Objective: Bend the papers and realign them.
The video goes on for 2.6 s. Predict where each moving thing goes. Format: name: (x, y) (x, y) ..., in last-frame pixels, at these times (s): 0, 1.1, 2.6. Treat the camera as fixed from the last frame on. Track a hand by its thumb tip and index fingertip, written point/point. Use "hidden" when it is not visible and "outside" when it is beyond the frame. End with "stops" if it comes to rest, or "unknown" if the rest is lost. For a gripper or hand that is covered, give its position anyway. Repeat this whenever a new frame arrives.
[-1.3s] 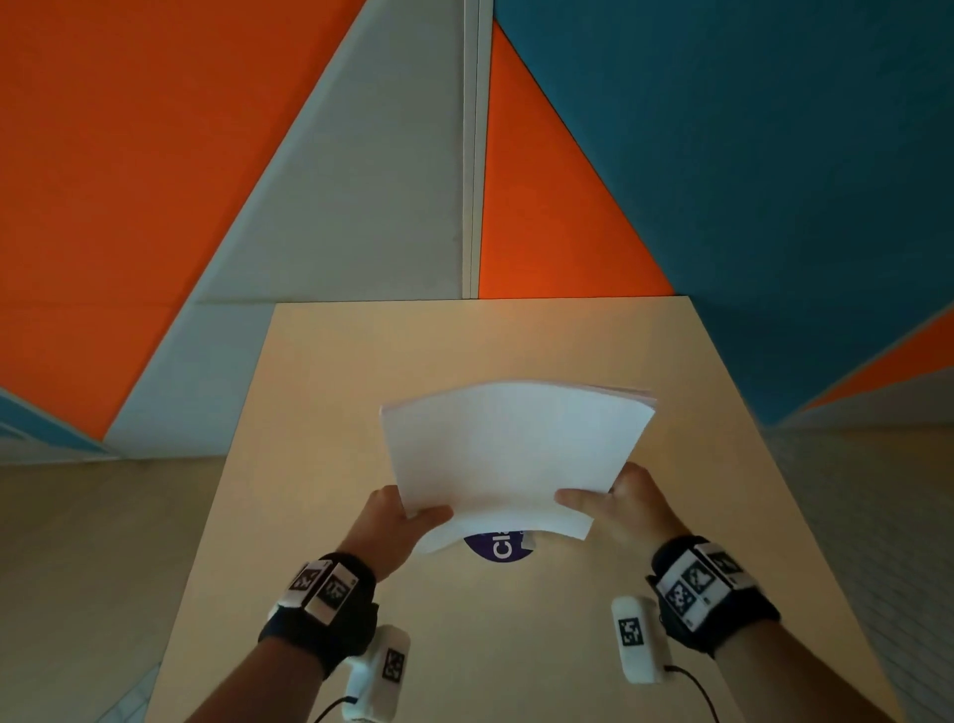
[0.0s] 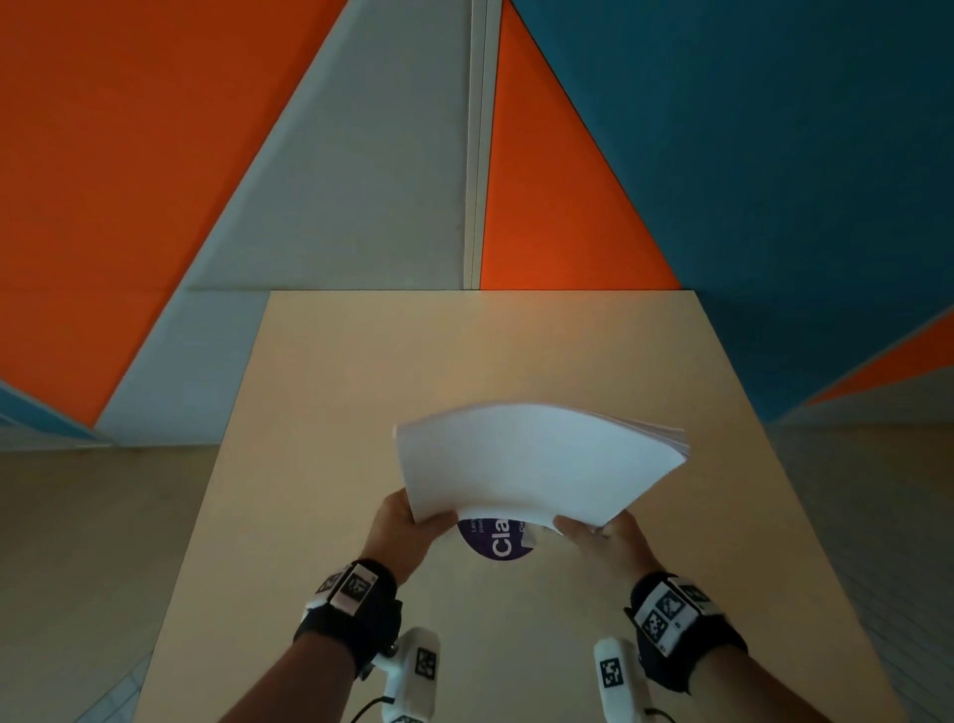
stack of white papers: (534, 464) (506, 500) (505, 522)
left hand: (452, 518)/(448, 499) (448, 556)/(451, 544) (419, 576)/(414, 575)
right hand: (557, 522)/(557, 511) (575, 554)/(575, 551) (602, 578)/(610, 579)

